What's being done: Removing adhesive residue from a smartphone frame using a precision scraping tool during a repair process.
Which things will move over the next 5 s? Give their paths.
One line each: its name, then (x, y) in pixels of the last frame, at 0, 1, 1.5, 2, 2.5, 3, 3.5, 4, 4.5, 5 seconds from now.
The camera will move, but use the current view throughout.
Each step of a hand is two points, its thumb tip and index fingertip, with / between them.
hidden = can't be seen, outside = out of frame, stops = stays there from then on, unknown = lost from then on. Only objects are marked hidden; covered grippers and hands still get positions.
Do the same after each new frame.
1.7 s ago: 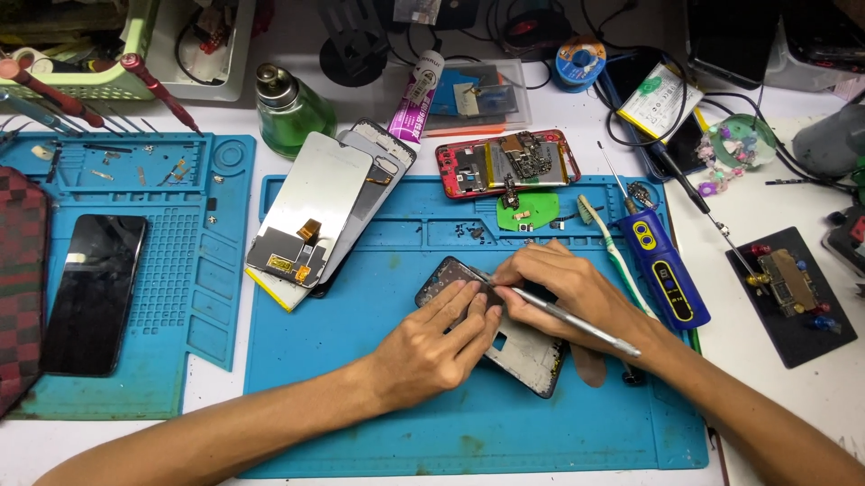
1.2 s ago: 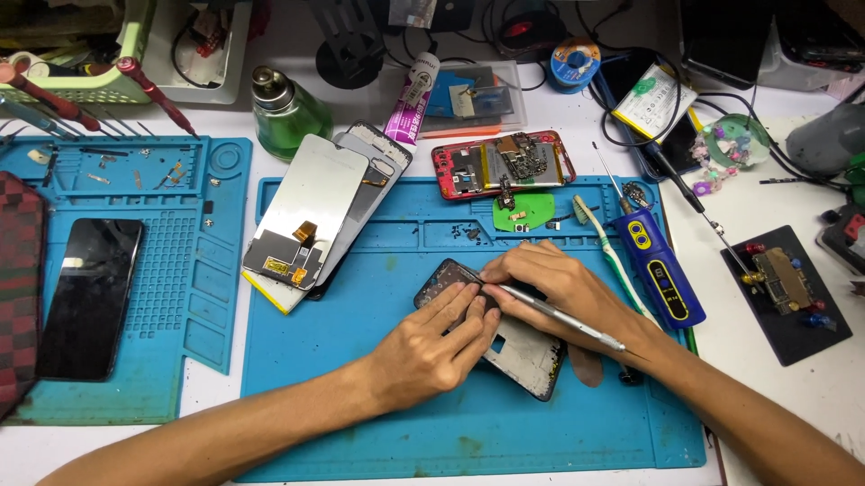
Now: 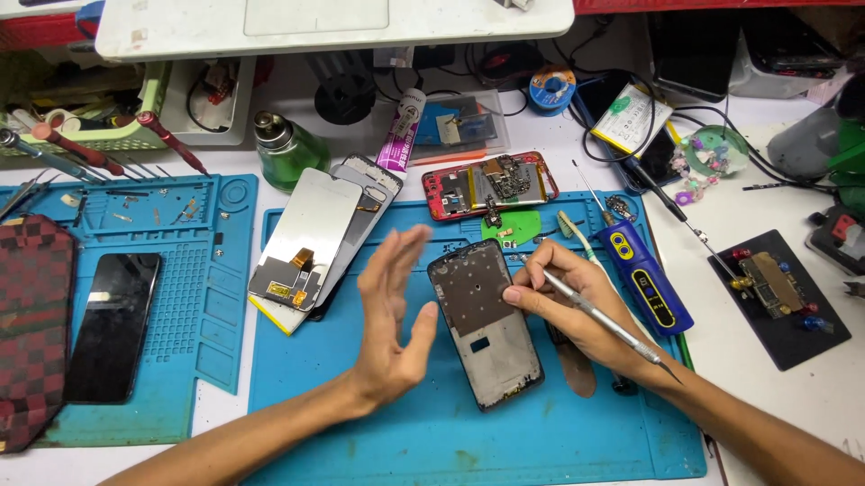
grey smartphone mid-frame: (485, 324) (444, 343) (445, 342) (444, 341) (435, 344) (439, 347) stops
silver precision scraping knife: (604, 321) (551, 353) (547, 349) (544, 348) (554, 341) (574, 336) (556, 349) (554, 337) (564, 344) (568, 343)
left hand: (431, 303)/(399, 237) (408, 254)/(485, 262) (398, 252)/(484, 265) (398, 251)/(485, 264) (399, 245)/(486, 271) (411, 246)/(497, 278) (407, 248)/(476, 276) (419, 242)/(490, 286) stops
right hand: (509, 292)/(538, 293) (504, 312)/(499, 306) (497, 312)/(501, 305) (499, 311)/(499, 306) (508, 305)/(512, 315) (521, 302)/(524, 315) (508, 316)/(510, 308) (508, 315)/(500, 304) (515, 312)/(521, 310) (518, 308)/(521, 309)

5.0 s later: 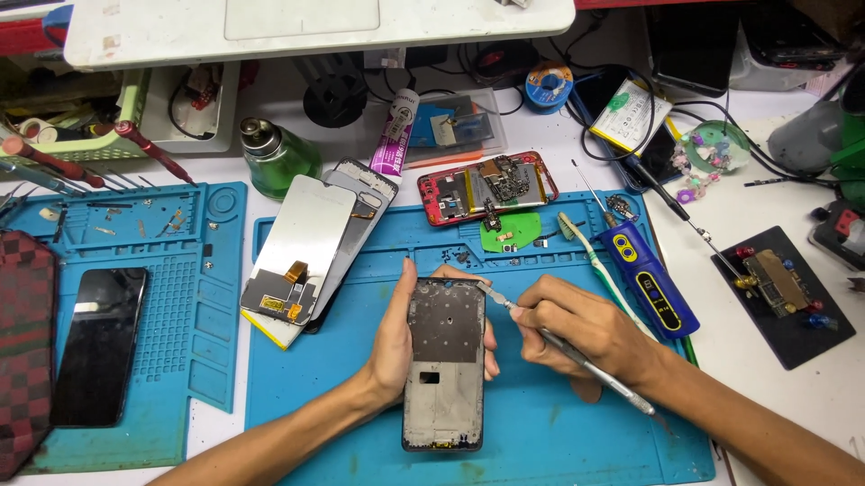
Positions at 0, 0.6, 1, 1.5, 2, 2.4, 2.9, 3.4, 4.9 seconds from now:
silver precision scraping knife: (576, 356) (585, 355) (581, 353) (575, 370) (574, 362) (568, 360) (590, 362) (601, 338) (573, 366)
left hand: (413, 259)/(486, 294) (414, 262)/(498, 296) (417, 263)/(500, 296) (413, 265)/(495, 290) (413, 268)/(495, 283) (410, 267)/(493, 283) (413, 263)/(496, 301) (427, 264)/(505, 313) (413, 263)/(500, 293)
right hand: (522, 320)/(526, 321) (523, 318)/(532, 334) (514, 322)/(522, 333) (513, 329)/(507, 328) (508, 314)/(516, 308) (504, 312)/(511, 310) (520, 314)/(523, 325) (522, 315)/(521, 320) (508, 323)/(519, 335)

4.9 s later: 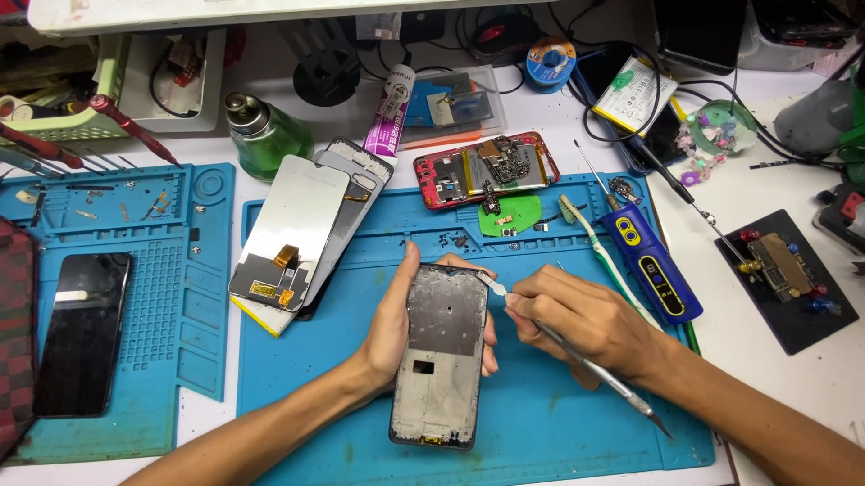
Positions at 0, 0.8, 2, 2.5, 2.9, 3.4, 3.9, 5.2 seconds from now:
grey smartphone mid-frame: (439, 356) (442, 361) (454, 366) (454, 366) (458, 365) (461, 352) (470, 350) (468, 347)
silver precision scraping knife: (576, 352) (583, 351) (563, 335) (574, 320) (564, 334) (583, 339) (574, 353) (555, 350)
left hand: (409, 246)/(500, 278) (423, 254)/(506, 297) (439, 264)/(503, 314) (431, 263)/(509, 303) (428, 266)/(500, 285) (415, 259)/(493, 272) (419, 264)/(477, 264) (468, 312)/(468, 265)
right hand: (508, 308)/(519, 320) (509, 310)/(522, 322) (500, 291)/(498, 289) (522, 269)/(530, 273) (508, 287)/(507, 285) (520, 313)/(525, 287) (512, 318)/(518, 306) (499, 318)/(511, 315)

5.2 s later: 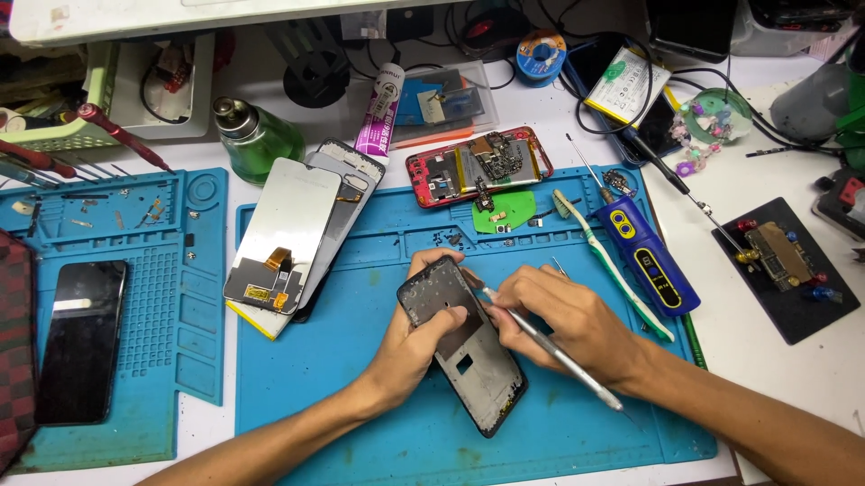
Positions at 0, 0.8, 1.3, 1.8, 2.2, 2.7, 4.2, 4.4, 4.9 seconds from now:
silver precision scraping knife: (549, 346) (562, 366) (549, 358) (555, 367) (560, 376) (543, 357) (551, 362) (547, 365) (555, 367)
right hand: (492, 315)/(504, 312) (507, 315)/(525, 329) (502, 316)/(520, 330) (504, 319)/(521, 333) (507, 323)/(526, 340) (494, 312)/(508, 321) (499, 319)/(518, 330) (497, 328)/(517, 339) (497, 317)/(517, 330)

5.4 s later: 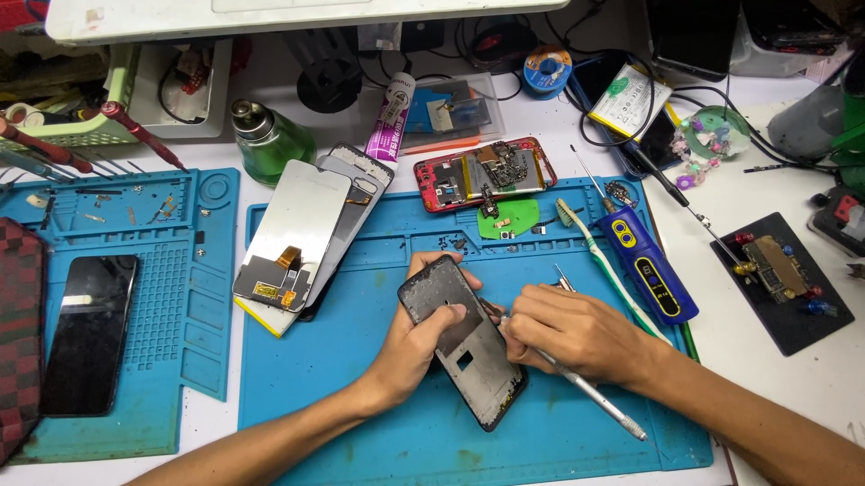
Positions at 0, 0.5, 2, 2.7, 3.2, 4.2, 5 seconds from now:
grey smartphone mid-frame: (462, 343) (459, 343) (460, 345) (462, 340) (463, 346) (457, 342) (437, 300)
silver precision scraping knife: (573, 378) (581, 403) (573, 390) (571, 366) (559, 350) (574, 394) (555, 355)
left hand: (461, 306)/(460, 265) (460, 304)/(458, 262) (461, 307)/(459, 265) (461, 304)/(457, 262) (465, 307)/(464, 266) (459, 305)/(455, 264) (432, 276)/(403, 239)
right hand: (509, 326)/(526, 347) (516, 352)/(545, 367) (528, 331)/(532, 351) (506, 324)/(511, 323) (493, 312)/(499, 303) (515, 334)/(533, 358) (494, 316)/(493, 305)

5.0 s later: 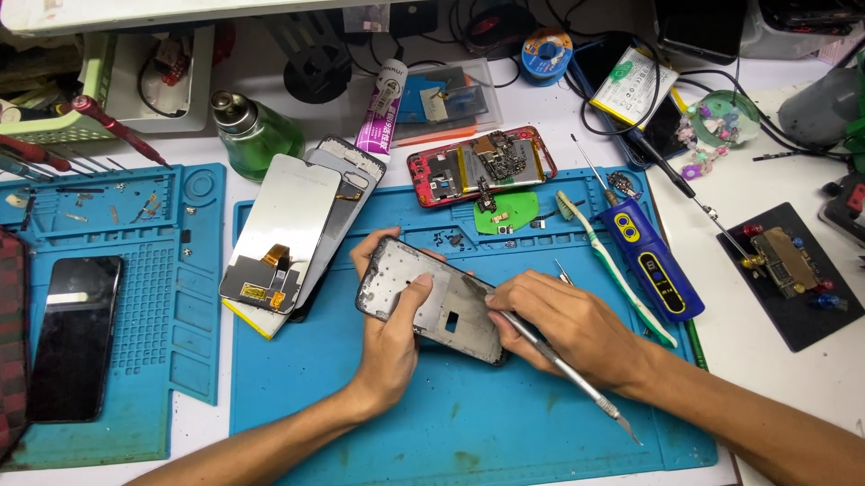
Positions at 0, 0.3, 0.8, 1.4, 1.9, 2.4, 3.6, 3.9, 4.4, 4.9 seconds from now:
grey smartphone mid-frame: (432, 301) (434, 301) (442, 314) (448, 330) (434, 288) (427, 292) (418, 284) (423, 288) (433, 297) (431, 297)
silver precision scraping knife: (556, 359) (558, 360) (549, 366) (542, 368) (580, 314) (594, 335) (581, 346) stops
left hand: (427, 277)/(396, 237) (427, 277)/(399, 237) (437, 284)/(418, 243) (446, 296)/(436, 252) (400, 259)/(376, 219) (460, 297)/(460, 257) (450, 286)/(457, 270) (460, 284)/(462, 265) (469, 303)/(475, 284) (468, 287)/(473, 272)
right hand: (492, 318)/(490, 306) (492, 317)/(492, 305) (484, 317)/(496, 320) (484, 313)/(494, 318) (515, 272)/(512, 245) (517, 279)/(506, 271) (509, 299)/(517, 307) (506, 302)/(513, 312) (501, 308)/(508, 318) (502, 309)/(499, 312)

